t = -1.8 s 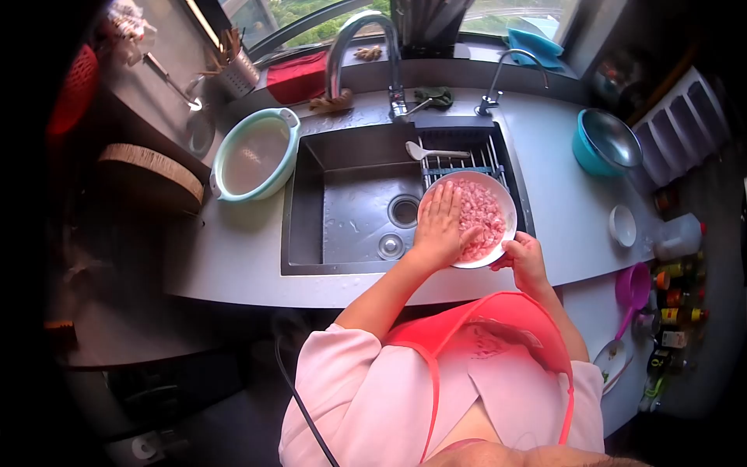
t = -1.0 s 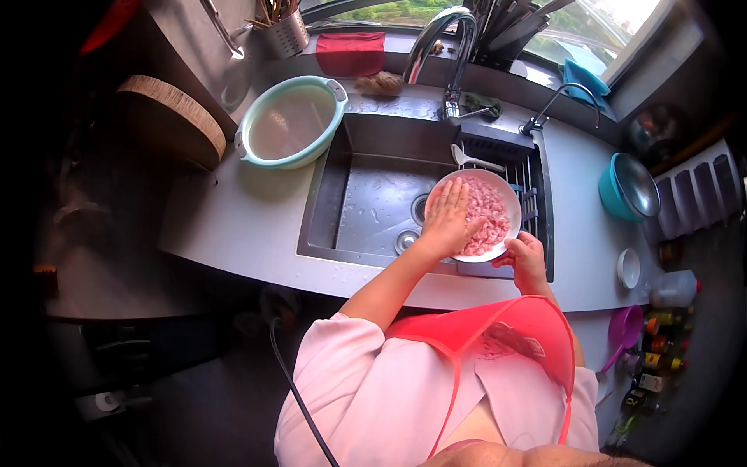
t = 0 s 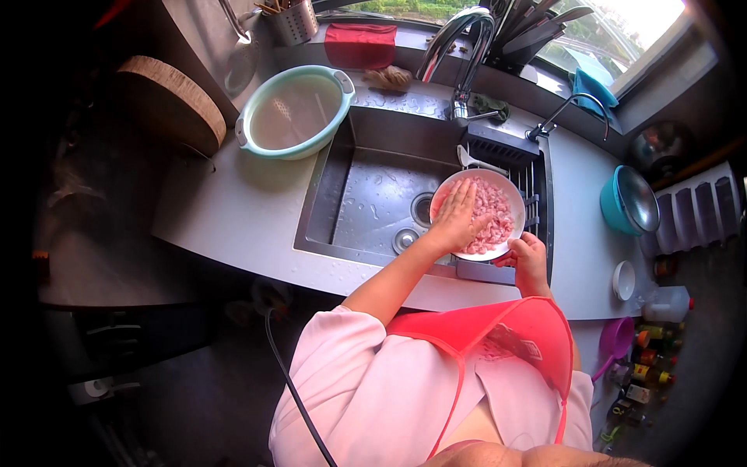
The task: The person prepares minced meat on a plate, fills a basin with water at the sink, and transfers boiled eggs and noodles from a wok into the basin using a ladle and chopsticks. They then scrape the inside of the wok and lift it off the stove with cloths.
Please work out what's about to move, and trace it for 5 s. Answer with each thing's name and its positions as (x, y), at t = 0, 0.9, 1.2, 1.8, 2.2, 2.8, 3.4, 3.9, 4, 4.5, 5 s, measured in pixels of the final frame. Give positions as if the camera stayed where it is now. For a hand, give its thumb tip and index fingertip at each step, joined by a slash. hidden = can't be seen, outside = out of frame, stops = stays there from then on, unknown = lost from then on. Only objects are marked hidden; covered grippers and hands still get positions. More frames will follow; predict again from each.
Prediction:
white plate of minced meat: (479, 214) (478, 212) (477, 210) (474, 204) (471, 202) (468, 200) (464, 199) (463, 198) (464, 199) (466, 201) (474, 204)
right hand: (514, 240)/(506, 238) (512, 237)/(509, 236) (512, 234)/(509, 234) (508, 227)/(507, 228) (503, 221)/(503, 223) (496, 218)/(499, 221) (491, 219)/(495, 222) (488, 221)/(494, 223) (490, 223)/(495, 223) (493, 225)/(499, 225) (502, 225)/(506, 227)

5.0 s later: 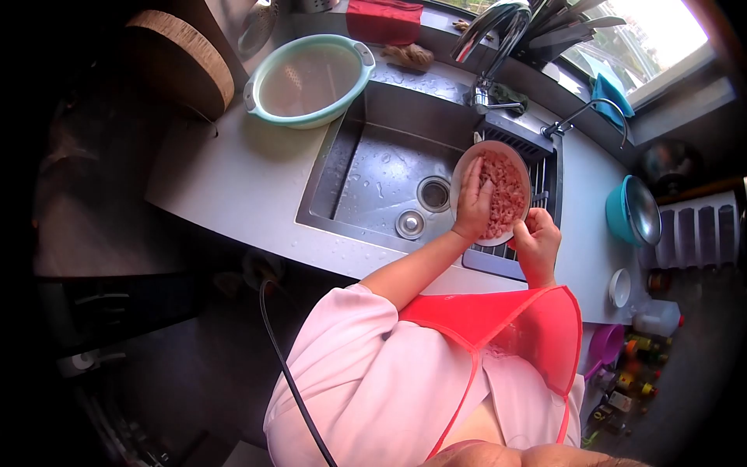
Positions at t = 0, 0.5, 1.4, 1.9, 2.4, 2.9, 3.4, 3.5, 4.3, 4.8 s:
white plate of minced meat: (490, 193) (486, 199) (505, 202) (498, 208) (512, 206) (509, 209) (500, 201) (497, 197) (483, 188) (524, 223)
left hand: (489, 183)/(481, 159) (498, 195)/(485, 166) (531, 236)/(523, 201) (533, 220)/(519, 188) (512, 255)/(505, 223) (517, 251)/(508, 219) (524, 221)/(508, 181) (522, 216)/(504, 176) (505, 199)/(485, 163) (476, 164)/(491, 170)
right hand: (518, 218)/(521, 220) (522, 229)/(518, 226) (534, 241)/(530, 238) (531, 246)/(526, 242) (540, 245)/(536, 240) (537, 245)/(534, 241) (531, 236)/(530, 234) (530, 232)/(529, 229) (514, 220)/(520, 219) (555, 250)/(552, 248)

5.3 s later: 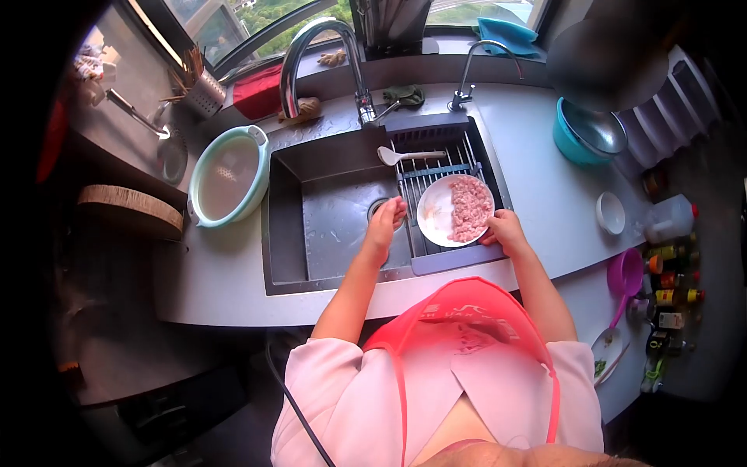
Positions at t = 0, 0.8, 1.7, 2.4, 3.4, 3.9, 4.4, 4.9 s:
steel colander bowl: (594, 127) (594, 127) (624, 122) (581, 219) (576, 194) stops
teal plastic basin: (579, 139) (579, 139) (579, 139) (525, 128) (330, 185) (322, 183) (323, 190) (317, 194)
left hand: (390, 200)/(400, 199) (388, 207)/(388, 200) (554, 151)/(543, 150) (507, 149)/(503, 157) (304, 226)/(309, 232) (294, 221)/(297, 221) (293, 223)/(299, 224) (293, 228)/(301, 232)
right hand: (486, 219)/(483, 220) (492, 222)/(495, 219) (635, 163)/(631, 165) (610, 247)/(608, 249) (417, 123)/(402, 100) (401, 138)/(400, 121) (407, 168)/(406, 149) (432, 179)/(432, 173)

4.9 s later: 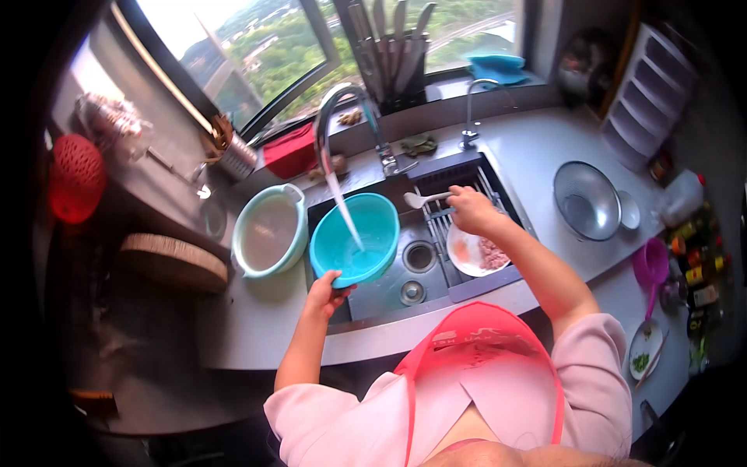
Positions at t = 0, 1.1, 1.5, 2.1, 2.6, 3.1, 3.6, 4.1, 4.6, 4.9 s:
teal plastic basin: (355, 241) (357, 242) (358, 242) (357, 246) (354, 250) (358, 250) (374, 257) (481, 295) (626, 393) (643, 427)
left hand: (337, 272)/(344, 276) (331, 271)/(340, 285) (342, 267)/(351, 282) (346, 279)/(351, 283) (344, 283)/(347, 288) (344, 283)/(346, 288) (368, 276)/(366, 272) (456, 313)/(465, 296) (610, 368)/(617, 345) (634, 405)/(632, 401)
right hand: (455, 213)/(454, 208) (397, 245)/(391, 244) (400, 245)/(395, 243) (401, 173)/(407, 172) (403, 162)/(407, 165) (388, 206)/(404, 214) (408, 270)/(402, 272) (502, 316)/(490, 314) (625, 423)/(620, 417) (645, 450)/(638, 445)

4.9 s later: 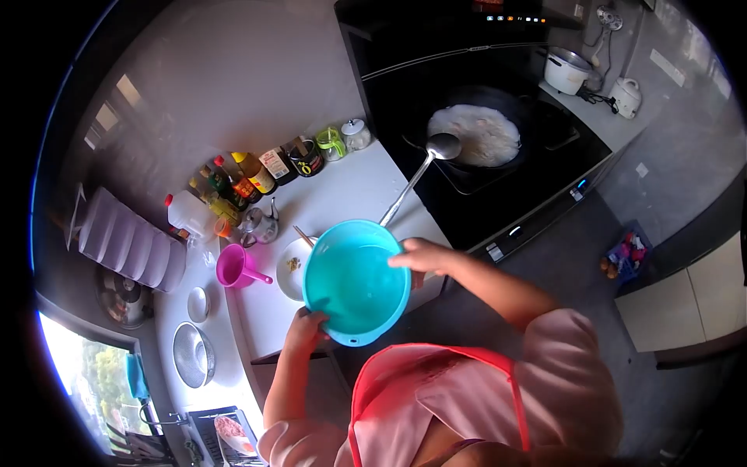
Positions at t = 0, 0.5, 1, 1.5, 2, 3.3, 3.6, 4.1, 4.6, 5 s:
teal plastic basin: (357, 281) (358, 245) (371, 224) (378, 222) (375, 222) (376, 219) (384, 207) stops
long steel ladle: (417, 177) (424, 172) (490, 151) (511, 128) (516, 139) (507, 144) (521, 139) (478, 162) (478, 162) (484, 159)
black stove knob: hidden hidden hidden (523, 216) (523, 216) (523, 216) (523, 216) (521, 225) (520, 233) (518, 238)
left hand: (325, 315)/(331, 306) (322, 266)/(327, 267) (347, 245)/(349, 248) (363, 244)/(365, 247) (357, 233)/(362, 242) (357, 233)/(348, 239) (400, 209)/(391, 199) (503, 189)/(502, 191) (497, 191)/(497, 193) (507, 183)/(505, 188)
right hand: (391, 261)/(393, 266) (391, 199)/(380, 207) (495, 174)/(491, 162) (534, 145)/(528, 134) (542, 148)/(541, 151) (537, 162)/(533, 147) (547, 166)/(544, 155) (531, 207)/(531, 198) (511, 235)/(516, 233) (520, 231)/(514, 240)

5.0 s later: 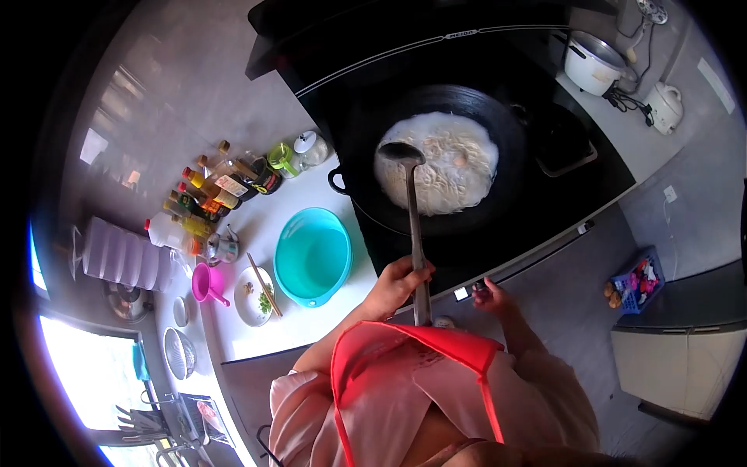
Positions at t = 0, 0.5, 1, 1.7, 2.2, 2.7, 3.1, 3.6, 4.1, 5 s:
long steel ladle: (414, 222) (454, 186) (491, 197) (487, 211) (455, 237) (432, 248) (344, 281) (379, 215) (441, 170) (437, 239)
brown boiled egg: (460, 161) (460, 161) (455, 163) (440, 175) (402, 205) (374, 211) (315, 262) (328, 272) stops
brown boiled egg: hidden hidden hidden hidden hidden hidden hidden hidden (398, 150) (367, 211)
left hand: (428, 271)/(432, 269) (487, 253)/(479, 247) (406, 277)/(410, 270) (339, 277)/(345, 269) (310, 284)/(314, 278) (303, 292)/(298, 292) (302, 293)/(297, 290) (300, 291)/(295, 285) stops
right hand: (488, 278)/(477, 288) (482, 268)/(481, 240) (525, 240)/(513, 231) (547, 265)/(525, 254) (514, 310)/(509, 306) (507, 308)/(481, 294) (396, 319)/(398, 320) (445, 284)/(442, 286) (474, 209)/(474, 210) (493, 292)/(482, 292)

